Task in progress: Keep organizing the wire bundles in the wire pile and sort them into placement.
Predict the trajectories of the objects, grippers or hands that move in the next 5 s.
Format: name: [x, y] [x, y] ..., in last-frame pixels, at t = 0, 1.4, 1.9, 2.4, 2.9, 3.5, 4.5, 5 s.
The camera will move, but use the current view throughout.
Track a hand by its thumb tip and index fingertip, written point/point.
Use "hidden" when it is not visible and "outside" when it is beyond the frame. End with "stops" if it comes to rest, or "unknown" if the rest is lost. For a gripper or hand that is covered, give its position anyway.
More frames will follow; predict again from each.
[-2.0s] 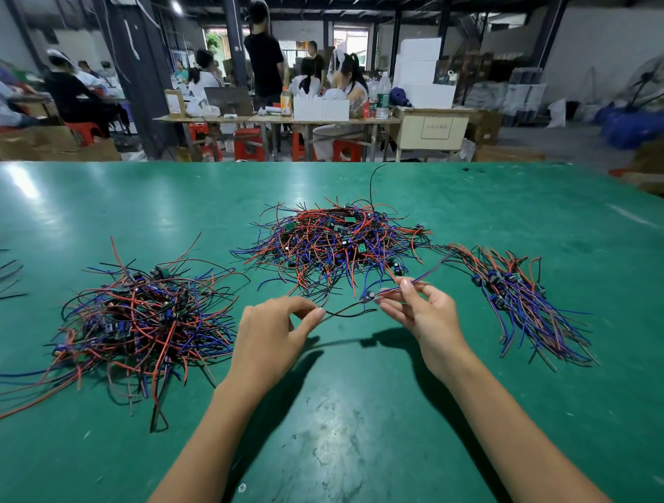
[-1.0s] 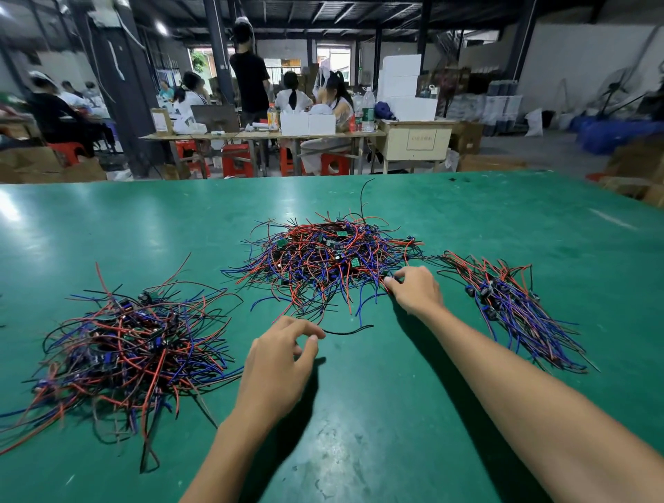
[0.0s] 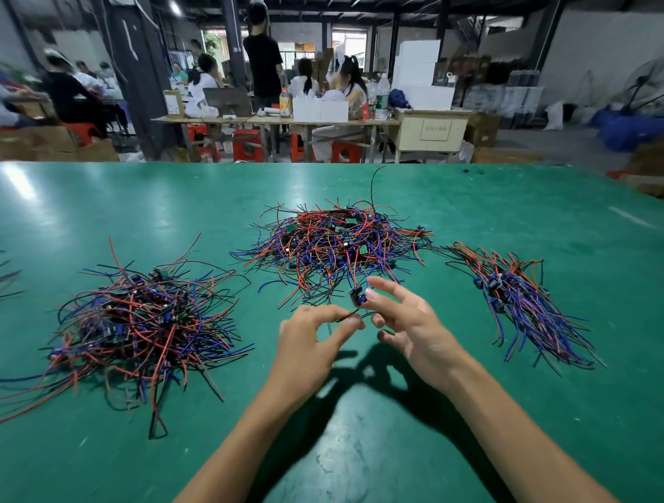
small circuit board with red, blue and black wires: [360, 309] [369, 309] [385, 306] [326, 332] [328, 325] [257, 273] [341, 310] [212, 240]
small circuit board with red, blue and black wires: [359, 296] [373, 306] [385, 315] [380, 327] [368, 329] [363, 343] [355, 305] [213, 245]
left hand: [357, 317]/[361, 319] [309, 315]/[322, 310] [371, 316]/[369, 300] [330, 306]/[333, 298] [328, 308]/[336, 308] [257, 268]/[262, 262] [347, 301]/[362, 303] [207, 242]/[207, 219]
right hand: [364, 296]/[362, 282] [371, 303]/[372, 302] [402, 270]/[392, 279] [374, 288]/[370, 294] [329, 325]/[335, 321] [362, 342]/[355, 333] [354, 303]/[352, 302] [329, 298]/[315, 285]

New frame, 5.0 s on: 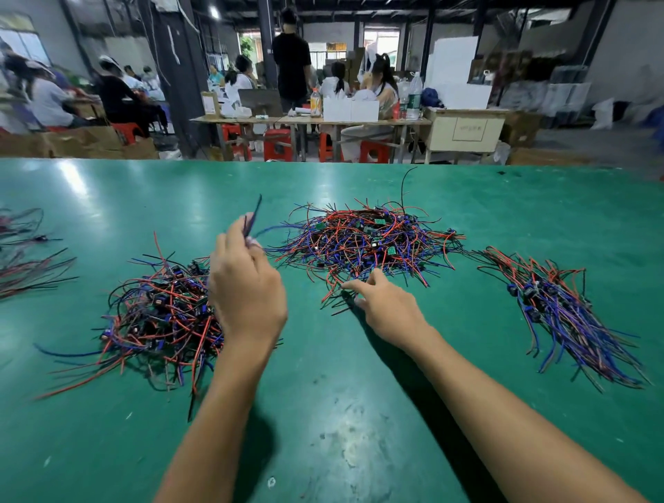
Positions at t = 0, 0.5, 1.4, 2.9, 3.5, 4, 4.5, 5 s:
small circuit board with red, blue and black wires: hidden [377, 290] [389, 298] [383, 306] [204, 253] [223, 261] [146, 407] [134, 422]
small circuit board with red, blue and black wires: hidden hidden [442, 262] [404, 283] [402, 311] [408, 300] [430, 280] [383, 291]
left hand: [245, 238]/[245, 216] [220, 267]/[207, 252] [396, 308]/[399, 299] [393, 306]/[403, 302] [235, 248]/[221, 216] [243, 249]/[242, 241] [214, 251]/[211, 228] [378, 298]/[379, 294]
right hand: [356, 297]/[343, 284] [373, 286]/[368, 288] [448, 244]/[434, 242] [410, 270]/[418, 262] [416, 278]/[421, 263] [417, 297]/[414, 302] [450, 276]/[437, 279] [407, 271]/[388, 273]

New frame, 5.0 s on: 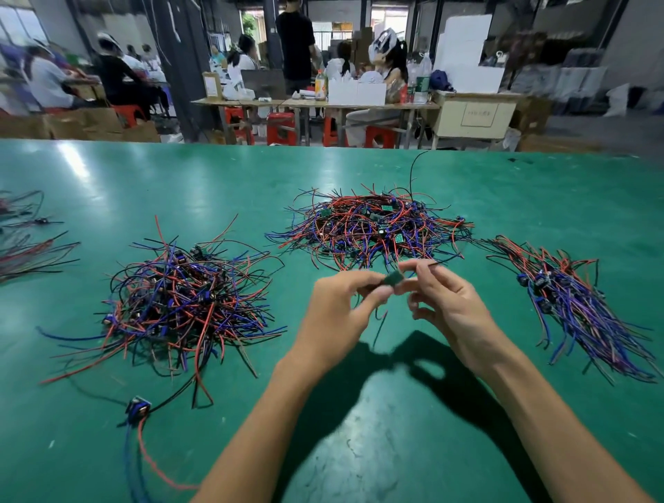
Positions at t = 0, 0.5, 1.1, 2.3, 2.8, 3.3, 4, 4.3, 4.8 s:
small circuit board with red, blue and black wires: [392, 279] [213, 253] hidden hidden hidden hidden hidden hidden hidden
small circuit board with red, blue and black wires: hidden hidden [367, 286] [408, 279] [374, 236] [299, 251] [198, 272] stops
small circuit board with red, blue and black wires: hidden hidden hidden hidden hidden [408, 290] [383, 263] [367, 253] [390, 291]
left hand: [386, 286]/[387, 282] [228, 254]/[234, 237] [297, 265]/[284, 219] [394, 312]/[393, 306] [346, 267]/[355, 262] [269, 242]/[284, 231] [372, 274]/[380, 257] [368, 267]/[364, 248] [378, 300]/[378, 258]
right hand: [418, 258]/[397, 261] [379, 309]/[379, 302] [368, 284]/[374, 288] [415, 269]/[386, 271] [428, 271]/[403, 277] [404, 287]/[390, 301] [364, 334]/[372, 338] [407, 290]/[381, 320] [398, 286]/[390, 284]

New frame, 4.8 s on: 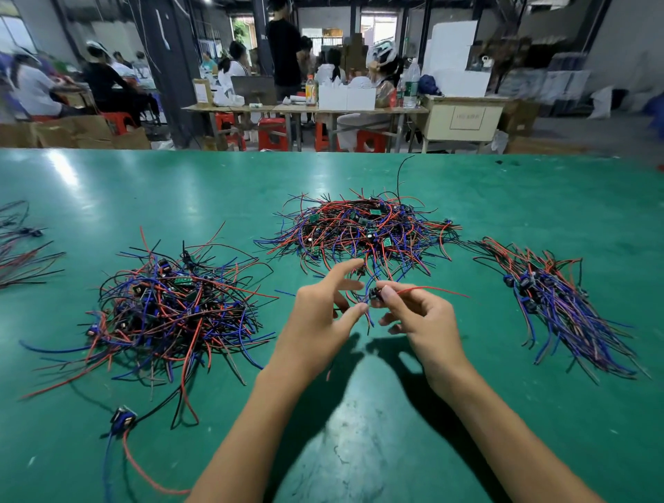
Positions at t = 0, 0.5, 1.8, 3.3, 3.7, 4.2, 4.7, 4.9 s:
small circuit board with red, blue and black wires: [376, 295] [261, 219] hidden hidden hidden hidden hidden hidden
small circuit board with red, blue and black wires: hidden hidden [357, 289] [353, 328] [359, 330] [299, 266] [36, 231] [36, 231]
left hand: [364, 304]/[363, 263] [255, 239]/[267, 230] [349, 294]/[361, 307] [348, 299]/[366, 295] [362, 318]/[382, 311] [296, 252]/[303, 244] [234, 257]/[215, 235] [330, 267]/[315, 277]
right hand: [384, 290]/[376, 288] [379, 287]/[379, 275] [365, 315]/[368, 290] [397, 282]/[384, 280] [363, 306]/[359, 303] [373, 295]/[370, 271] [381, 313]/[384, 294] [381, 315]/[383, 298]

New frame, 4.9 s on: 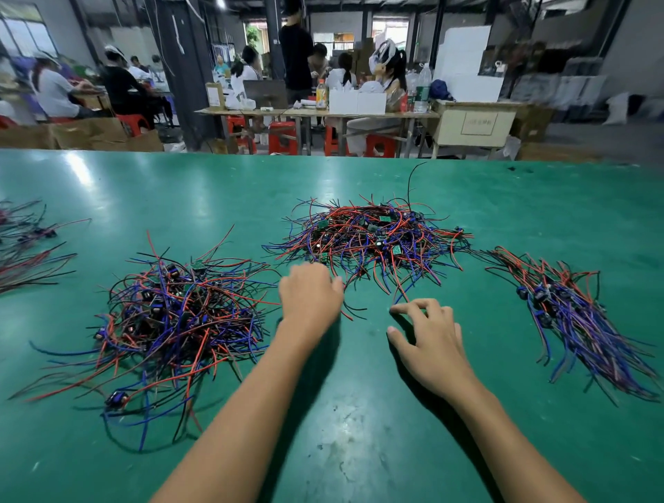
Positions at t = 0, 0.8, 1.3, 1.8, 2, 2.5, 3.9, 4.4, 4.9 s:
small circuit board with red, blue and black wires: hidden [421, 282] [429, 288] [426, 286] [429, 287] [433, 287] [440, 278] [442, 267] [423, 241]
left hand: [338, 275]/[322, 285] [391, 314]/[388, 320] [384, 342]/[388, 338] [367, 325]/[375, 320] [372, 329]/[381, 329] [377, 329]/[383, 326] [343, 328]/[383, 319] [379, 323]/[386, 316] [360, 291]/[364, 280]
right hand: [390, 326]/[392, 308] [411, 286]/[397, 290] [412, 293]/[397, 286] [408, 290]/[397, 277] [414, 289]/[412, 285] [418, 287]/[422, 284] [420, 286]/[432, 275] [418, 285]/[429, 269] [411, 288]/[416, 262]

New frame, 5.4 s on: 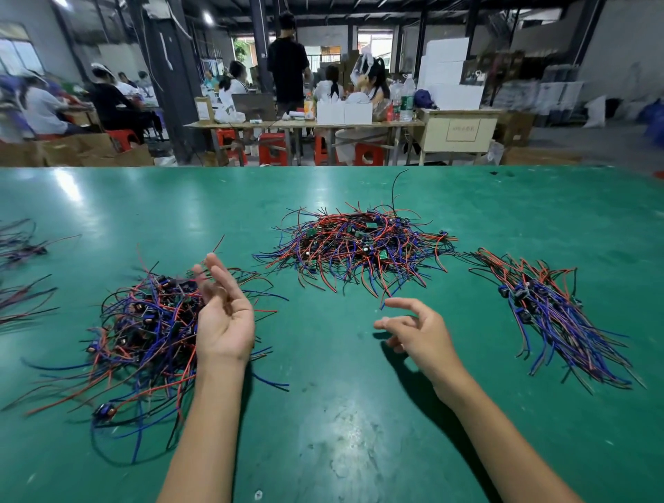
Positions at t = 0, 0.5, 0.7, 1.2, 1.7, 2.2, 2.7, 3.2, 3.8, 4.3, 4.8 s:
small circuit board with red, blue and black wires: hidden [306, 260] [304, 265] [284, 287] [374, 305] [383, 302] [257, 239] [217, 269] [170, 304] stops
small circuit board with red, blue and black wires: hidden hidden hidden hidden hidden [313, 272] [313, 272] [313, 272] [326, 285] [339, 306] [320, 300]
left hand: [218, 278]/[203, 263] [242, 269]/[249, 259] [252, 266]/[258, 258] [306, 292]/[318, 280] [358, 318]/[382, 330] [379, 317]/[381, 322] [274, 256]/[278, 241] [224, 272]/[266, 249] [320, 297]/[328, 297] [367, 299]/[369, 302] [299, 301]/[301, 285]
right hand: [380, 322]/[382, 307] [302, 264]/[309, 255] [299, 268]/[303, 268] [324, 330]/[328, 334] [383, 282]/[361, 293] [394, 281]/[374, 284] [395, 286]/[381, 291] [341, 281]/[334, 263] [335, 274]/[339, 276] [363, 319]/[361, 309] [352, 332]/[347, 309]

